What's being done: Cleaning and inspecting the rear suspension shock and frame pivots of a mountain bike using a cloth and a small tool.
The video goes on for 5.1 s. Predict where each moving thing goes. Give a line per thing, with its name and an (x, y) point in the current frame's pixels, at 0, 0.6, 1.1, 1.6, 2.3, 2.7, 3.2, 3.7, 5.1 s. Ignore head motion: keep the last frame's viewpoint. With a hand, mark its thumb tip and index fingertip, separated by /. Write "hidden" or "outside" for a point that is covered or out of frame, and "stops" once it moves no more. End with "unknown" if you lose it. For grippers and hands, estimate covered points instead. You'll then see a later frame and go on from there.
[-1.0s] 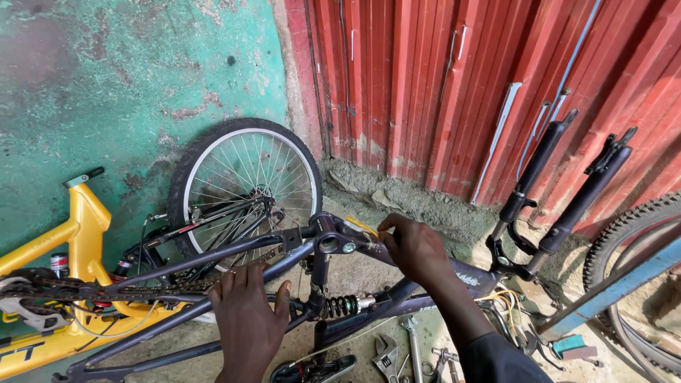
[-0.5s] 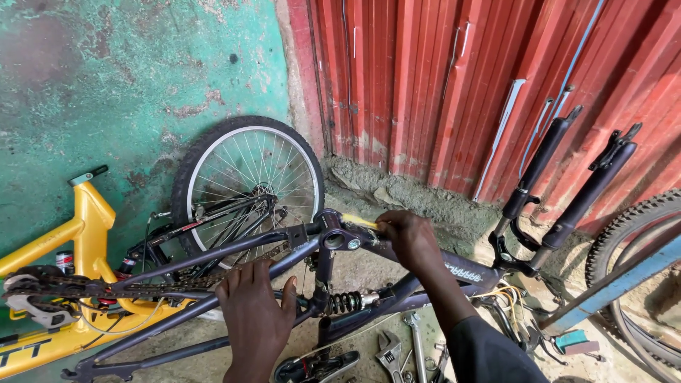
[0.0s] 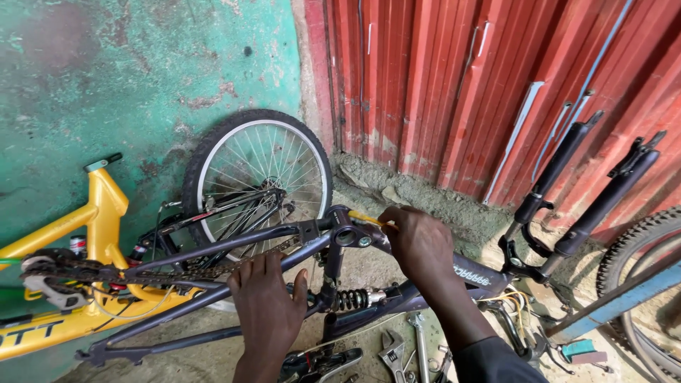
yellow toothbrush: (367, 219) (367, 226) (377, 224) (352, 211) (358, 214) (335, 217) (310, 227) (279, 224) (279, 241)
left hand: (302, 274)/(283, 264) (298, 275)/(281, 260) (302, 275)/(284, 261) (306, 273)/(286, 263) (308, 271)/(288, 262) (309, 271)/(288, 258) (309, 270)/(289, 262) (311, 272)/(289, 258) (318, 269)/(292, 263)
right hand: (385, 228)/(387, 222) (393, 223)/(387, 230) (402, 237)/(397, 235) (376, 231)/(373, 216) (388, 220)/(381, 216) (365, 231)/(359, 220) (333, 214)/(325, 216) (279, 186)/(290, 196) (273, 202)/(275, 212)

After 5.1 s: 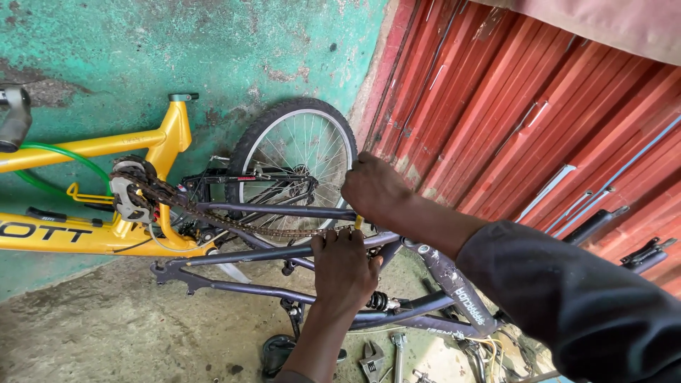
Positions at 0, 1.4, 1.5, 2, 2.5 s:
yellow toothbrush: (359, 221) (394, 249) (387, 247) (391, 250) (400, 258)
right hand: (365, 187)/(364, 196) (397, 262)/(400, 268) (391, 258)/(392, 263) (388, 268)/(381, 268) (403, 275)/(400, 277)

